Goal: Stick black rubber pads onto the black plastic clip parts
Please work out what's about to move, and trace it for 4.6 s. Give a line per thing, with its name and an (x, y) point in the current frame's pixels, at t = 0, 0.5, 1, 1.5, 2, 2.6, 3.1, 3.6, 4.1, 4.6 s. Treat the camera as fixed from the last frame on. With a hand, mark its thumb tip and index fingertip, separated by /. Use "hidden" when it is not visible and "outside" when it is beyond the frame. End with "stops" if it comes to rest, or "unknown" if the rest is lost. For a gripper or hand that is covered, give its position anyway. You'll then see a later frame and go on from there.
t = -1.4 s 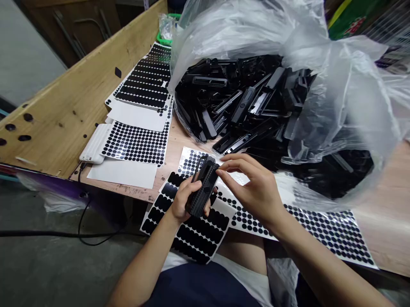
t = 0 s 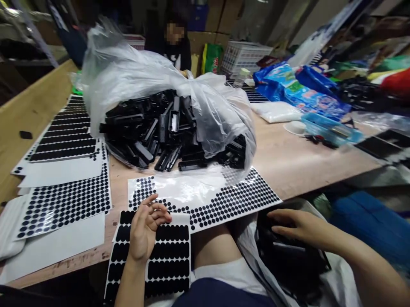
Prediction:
bunch of black plastic clips: hidden (161, 165) (162, 215) (162, 189) (153, 210) (152, 209) (143, 207) stops
left hand: (148, 203)/(156, 196) (149, 206)/(154, 199) (153, 210)/(166, 200) (159, 231)/(165, 198) (149, 214)/(160, 201) (153, 213)/(155, 205) (139, 206)/(149, 200) (143, 206)/(148, 200) stops
right hand: (270, 226)/(264, 218) (168, 169)/(158, 169) (160, 208)/(157, 200) (166, 192)/(169, 187) (162, 212)/(167, 208) (162, 225)/(167, 221) (173, 207)/(173, 210) (150, 209)/(160, 206) (143, 215)/(154, 209) (140, 214)/(154, 210)

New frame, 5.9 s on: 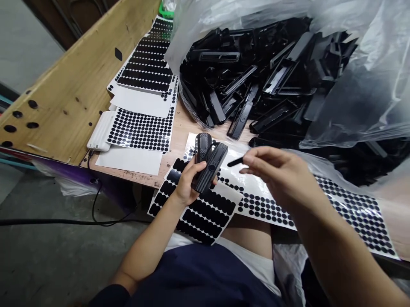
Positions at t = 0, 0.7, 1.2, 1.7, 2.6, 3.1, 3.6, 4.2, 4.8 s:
bunch of black plastic clips: (208, 163) (209, 166) (208, 165) (208, 165) (209, 166) (208, 166) (208, 166) (215, 169) (210, 169)
oblong black rubber pad: (235, 162) (220, 153) (219, 150) (219, 152) (220, 152) (219, 153) (219, 154) (224, 162) hidden
left hand: (206, 161)/(210, 159) (208, 164)/(211, 160) (209, 164)/(211, 161) (210, 164)/(212, 161) (210, 165)/(212, 162) (210, 165)/(212, 163) (210, 165)/(212, 163) (216, 171)/(215, 167) (207, 161)/(213, 163)
right hand: (239, 160)/(240, 163) (223, 151)/(227, 155) (220, 151)/(225, 155) (224, 152)/(225, 152) (224, 152)/(227, 158) (221, 152)/(226, 157) (224, 156)/(226, 154) (218, 142)/(220, 141) (224, 145)/(218, 147)

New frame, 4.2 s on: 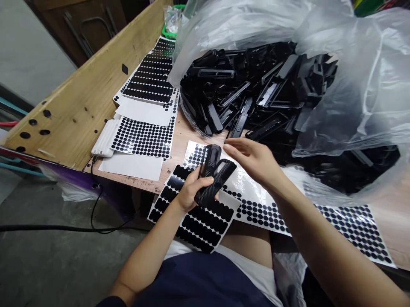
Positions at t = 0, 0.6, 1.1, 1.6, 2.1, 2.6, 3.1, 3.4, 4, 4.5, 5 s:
bunch of black plastic clips: (213, 175) (209, 174) (204, 171) (205, 169) (205, 170) (205, 170) (203, 169) (206, 173) stops
oblong black rubber pad: hidden hidden hidden hidden hidden hidden hidden (231, 169) (217, 162) stops
left hand: (214, 176)/(214, 173) (206, 167)/(212, 169) (202, 163)/(209, 168) (204, 164)/(209, 168) (204, 165)/(209, 168) (204, 165)/(209, 169) (200, 162)/(208, 172) (203, 165)/(209, 172) stops
right hand: (216, 150)/(218, 149) (221, 152)/(216, 155) (216, 172)/(219, 175) (210, 171)/(215, 174) (204, 171)/(214, 176) (205, 170)/(217, 169) (216, 189)/(213, 193) (233, 166)/(235, 168) (218, 160)/(223, 163) stops

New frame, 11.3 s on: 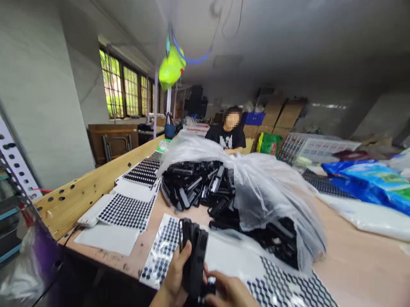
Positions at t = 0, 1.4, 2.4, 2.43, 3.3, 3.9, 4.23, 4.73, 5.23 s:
bunch of black plastic clips: (193, 254) (200, 248) stops
left hand: (190, 235)/(198, 249) (200, 239)/(205, 246) (199, 240)/(206, 249) (199, 240)/(206, 249) (200, 240)/(205, 248) (199, 241)/(205, 251) (202, 243)/(207, 251) (201, 237)/(206, 244) (201, 240)/(207, 247)

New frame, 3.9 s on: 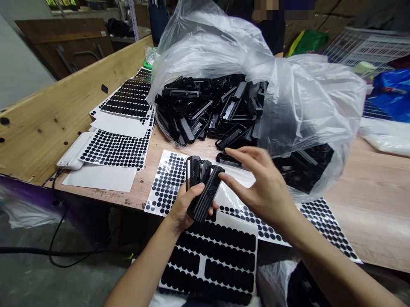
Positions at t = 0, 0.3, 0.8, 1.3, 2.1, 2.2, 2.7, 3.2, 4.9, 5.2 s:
bunch of black plastic clips: (203, 187) (206, 187) (204, 184) (204, 185) (202, 186) (202, 186) (224, 192) hidden hidden hidden
right hand: (219, 175)/(219, 157) (240, 170)/(235, 173) (245, 207)/(249, 210) (213, 191)/(218, 192) (209, 187)/(216, 195) (210, 185)/(216, 186) (226, 183)/(229, 163) (321, 277)/(299, 258) unknown

